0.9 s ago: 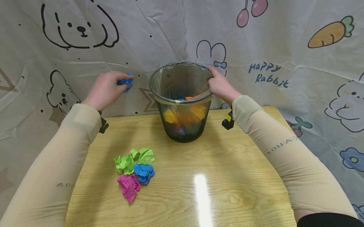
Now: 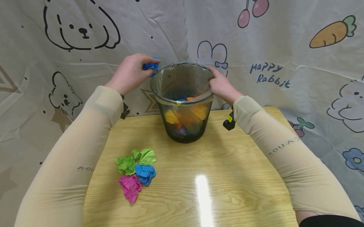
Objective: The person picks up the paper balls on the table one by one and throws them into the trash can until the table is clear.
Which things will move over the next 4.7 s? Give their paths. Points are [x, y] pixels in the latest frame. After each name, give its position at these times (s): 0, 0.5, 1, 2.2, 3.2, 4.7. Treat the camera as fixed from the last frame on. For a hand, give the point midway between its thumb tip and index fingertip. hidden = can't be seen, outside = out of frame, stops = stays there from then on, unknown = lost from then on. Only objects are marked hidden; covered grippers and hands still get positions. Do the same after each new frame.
blue crumpled paper ball: [151, 66] [166, 76] [168, 80] hidden hidden hidden
left hand: [155, 68] [167, 77] [170, 81] [156, 67] [139, 105] [155, 153]

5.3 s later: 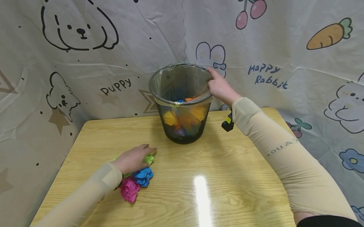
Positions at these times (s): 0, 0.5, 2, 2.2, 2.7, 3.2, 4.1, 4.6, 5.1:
light green crumpled paper ball: [148, 159] [147, 159] [133, 106] [133, 97] [146, 77] [162, 73] [169, 80] [168, 96] [168, 96]
left hand: [151, 155] [149, 158] [136, 101] [137, 92] [149, 72] [163, 69] [171, 75] [173, 73] [168, 70]

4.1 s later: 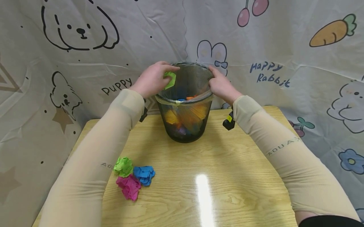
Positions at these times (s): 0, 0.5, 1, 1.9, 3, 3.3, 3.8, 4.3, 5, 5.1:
light green crumpled paper ball: [169, 79] [171, 97] stops
left hand: [172, 74] [174, 73] [169, 69] [139, 79] [156, 152] [157, 164] [154, 172] [155, 174] stops

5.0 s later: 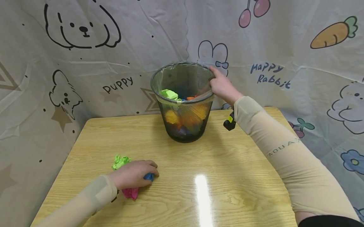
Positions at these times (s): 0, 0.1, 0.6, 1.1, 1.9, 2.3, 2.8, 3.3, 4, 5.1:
blue crumpled paper ball: [148, 176] [149, 175] [151, 164] [152, 141] [156, 101] [165, 80] [174, 77] [181, 83] [184, 114] [184, 114]
left hand: [153, 176] [153, 174] [155, 164] [158, 144] [163, 105] [173, 85] [181, 78] [186, 83] [183, 77] [144, 100]

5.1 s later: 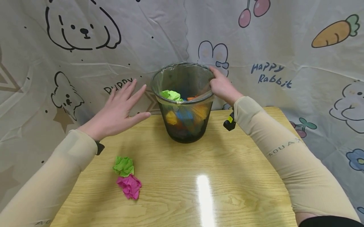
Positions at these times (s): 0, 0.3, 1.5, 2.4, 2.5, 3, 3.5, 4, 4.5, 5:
green crumpled paper ball: [123, 166] [123, 166] [123, 166] [127, 165] [127, 165] [126, 158] [125, 127] [127, 102] [132, 85] [141, 76]
left hand: [144, 100] [136, 114] [135, 155] [130, 161] [130, 161] [130, 152] [129, 121] [131, 99] [136, 82] [145, 72]

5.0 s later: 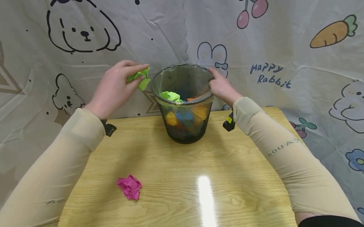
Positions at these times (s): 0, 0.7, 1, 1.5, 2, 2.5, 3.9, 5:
green crumpled paper ball: [140, 78] [165, 77] [173, 80] [184, 86] hidden hidden [195, 110] [195, 110]
left hand: [145, 74] [167, 73] [175, 77] [186, 81] [182, 75] [181, 80] [141, 116] [142, 170]

